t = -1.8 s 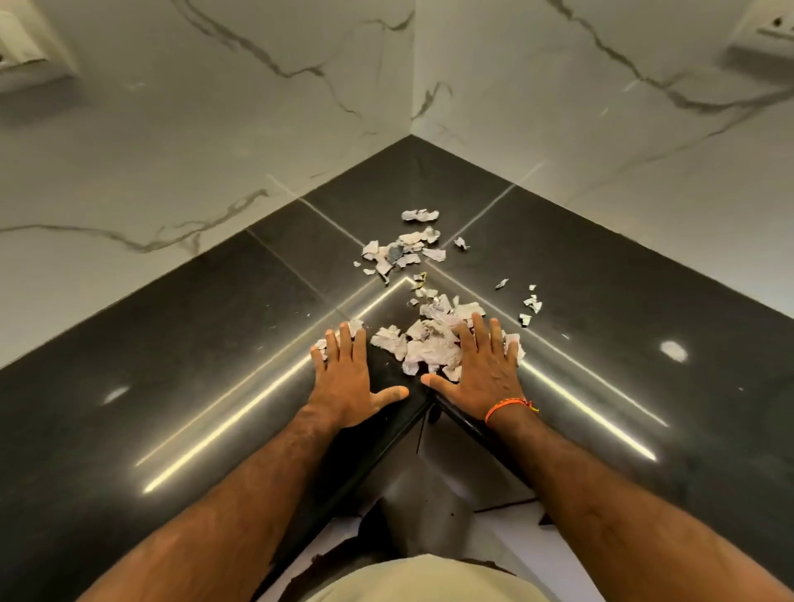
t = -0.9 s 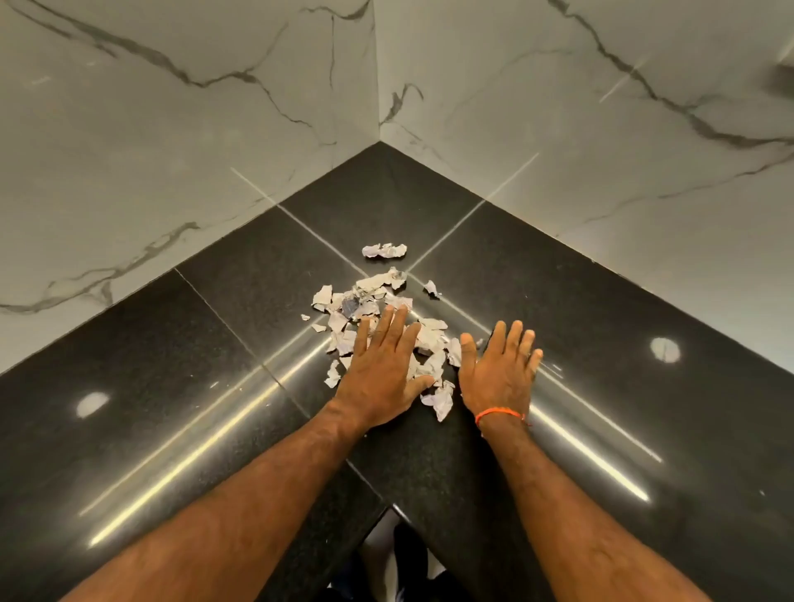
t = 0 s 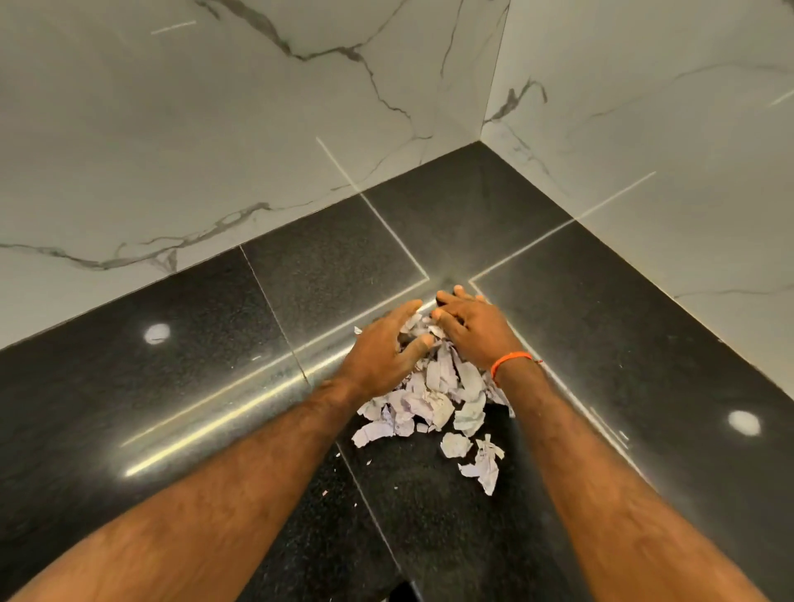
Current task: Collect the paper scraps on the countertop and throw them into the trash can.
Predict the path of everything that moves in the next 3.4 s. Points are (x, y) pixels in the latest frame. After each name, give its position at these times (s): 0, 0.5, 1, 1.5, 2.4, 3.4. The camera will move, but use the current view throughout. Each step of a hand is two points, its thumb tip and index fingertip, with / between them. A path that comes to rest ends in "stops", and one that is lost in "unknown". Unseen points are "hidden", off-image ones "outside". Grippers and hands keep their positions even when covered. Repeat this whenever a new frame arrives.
bunch of white paper scraps: (426, 387) (415, 388) (395, 371) (378, 344) (395, 364) (296, 344)
left hand: (432, 336)/(418, 300) (393, 313)/(401, 305) (367, 331)/(376, 322) (364, 306)/(400, 315) (379, 335)/(397, 336) (253, 328)/(286, 307)
right hand: (437, 315)/(428, 319) (405, 377)/(446, 314) (407, 361)/(414, 342) (371, 326)/(367, 306) (415, 364)/(407, 346) (294, 307)/(295, 306)

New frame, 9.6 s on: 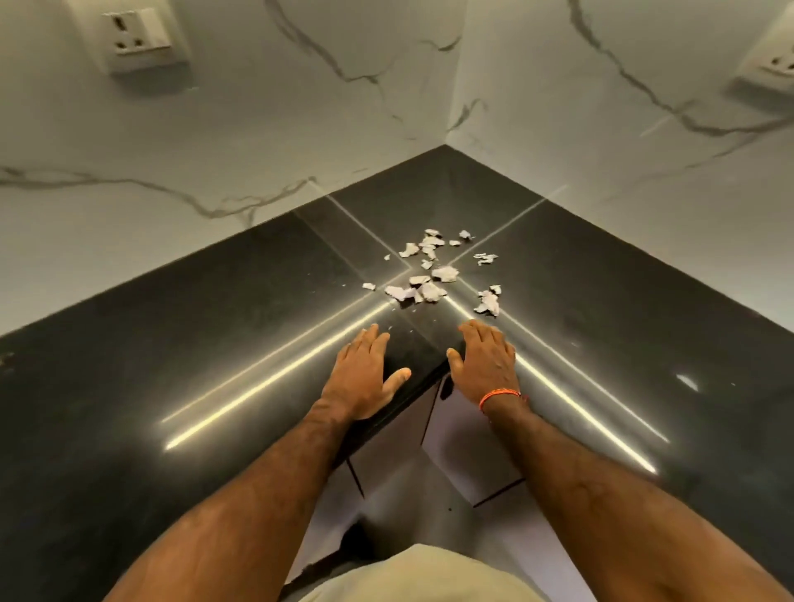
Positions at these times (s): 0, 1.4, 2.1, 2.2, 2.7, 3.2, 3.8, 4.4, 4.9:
bunch of white paper scraps: (432, 276) (427, 266) (428, 270) (430, 267) (430, 266) (416, 264) (421, 252) (410, 252) (383, 267)
left hand: (408, 368)/(384, 329) (406, 248)/(387, 235) (428, 254)/(410, 236) (426, 252)/(410, 233) (424, 243)/(405, 232) (383, 228)/(389, 231) (390, 245)/(397, 244) (401, 246)/(414, 243) (362, 250)/(375, 248)
right hand: (452, 353)/(462, 326) (417, 233)/(416, 224) (414, 236)/(410, 238) (420, 224)/(417, 231) (420, 226)/(417, 222) (403, 293)/(412, 244) (413, 233)/(412, 237) (427, 229)/(414, 224) (416, 248)/(423, 240)

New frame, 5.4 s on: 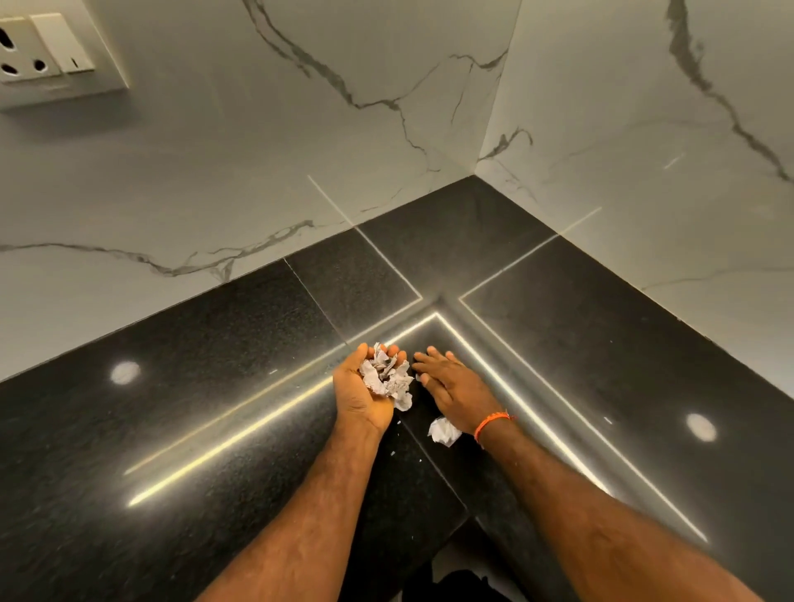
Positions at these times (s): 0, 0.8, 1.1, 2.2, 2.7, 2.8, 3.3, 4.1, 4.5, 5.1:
bunch of white paper scraps: (387, 377) (348, 393) (360, 396) (359, 408) (315, 425) (319, 429) (299, 449) (328, 450) (334, 433) (287, 452)
left hand: (370, 347)/(383, 348) (335, 366)/(350, 368) (350, 370)/(362, 372) (345, 385)/(360, 383) (298, 400)/(314, 396) (303, 403)/(319, 398) (280, 422)/(299, 418) (313, 424)/(325, 418) (332, 414)/(338, 404) (275, 431)/(291, 418)
right hand: (423, 376)/(414, 361) (403, 381)/(411, 381) (411, 366)/(422, 380) (443, 366)/(446, 352) (368, 411)/(364, 388) (380, 421)/(369, 407) (350, 444)/(377, 399) (376, 409)/(369, 399) (353, 406)/(338, 391) (340, 419)/(363, 384)

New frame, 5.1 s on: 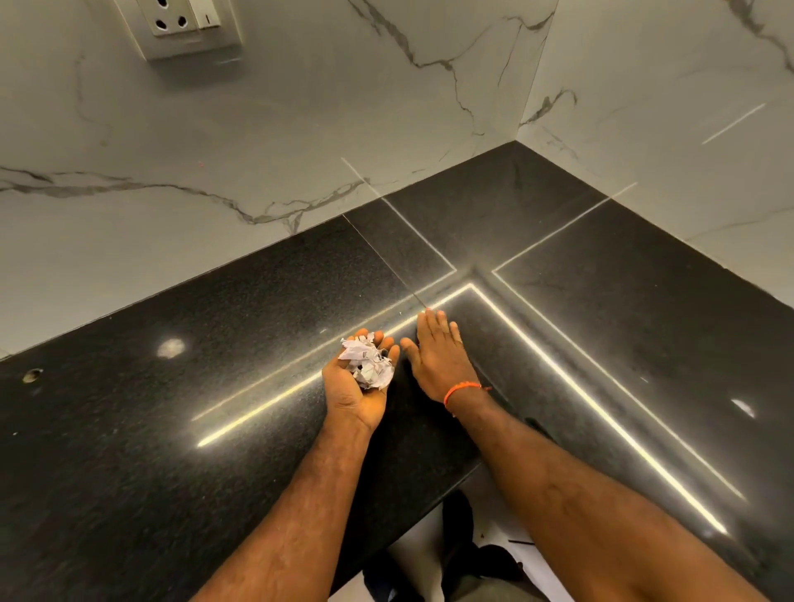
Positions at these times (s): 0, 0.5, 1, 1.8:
bunch of white paper scraps: (367, 361) (383, 360) (376, 359) (173, 480)
left hand: (357, 344)/(371, 332) (374, 343)/(387, 329) (364, 344)/(376, 329) (128, 481)/(120, 454)
right hand: (408, 340)/(425, 315) (425, 379)/(416, 351) (442, 348)/(427, 341) (185, 444)/(169, 403)

